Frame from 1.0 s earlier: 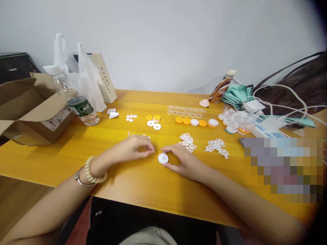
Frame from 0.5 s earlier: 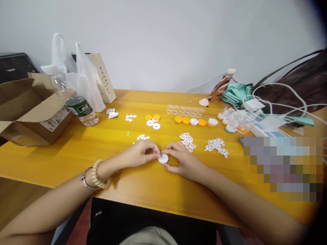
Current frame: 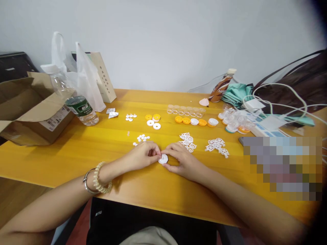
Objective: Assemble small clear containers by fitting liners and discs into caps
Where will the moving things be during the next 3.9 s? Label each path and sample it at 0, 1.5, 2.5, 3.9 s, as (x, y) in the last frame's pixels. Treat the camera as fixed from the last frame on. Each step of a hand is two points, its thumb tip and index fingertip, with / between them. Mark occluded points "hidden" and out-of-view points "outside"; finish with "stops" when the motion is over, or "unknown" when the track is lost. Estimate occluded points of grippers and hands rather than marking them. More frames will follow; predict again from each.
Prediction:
white round plastic disc: (163, 159) (163, 161) (165, 149) (170, 146)
left hand: (160, 157)/(160, 158) (162, 156)/(163, 156) (166, 152)/(163, 147) (168, 147)/(167, 146)
right hand: (165, 163)/(161, 157) (167, 166)/(160, 159) (168, 156)/(164, 144) (170, 153)/(171, 144)

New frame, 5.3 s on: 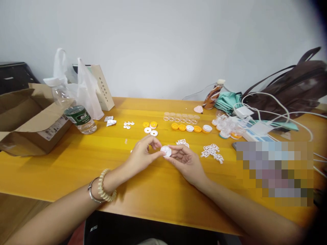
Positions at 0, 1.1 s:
left hand: (163, 151)/(160, 149) (178, 129)/(177, 128)

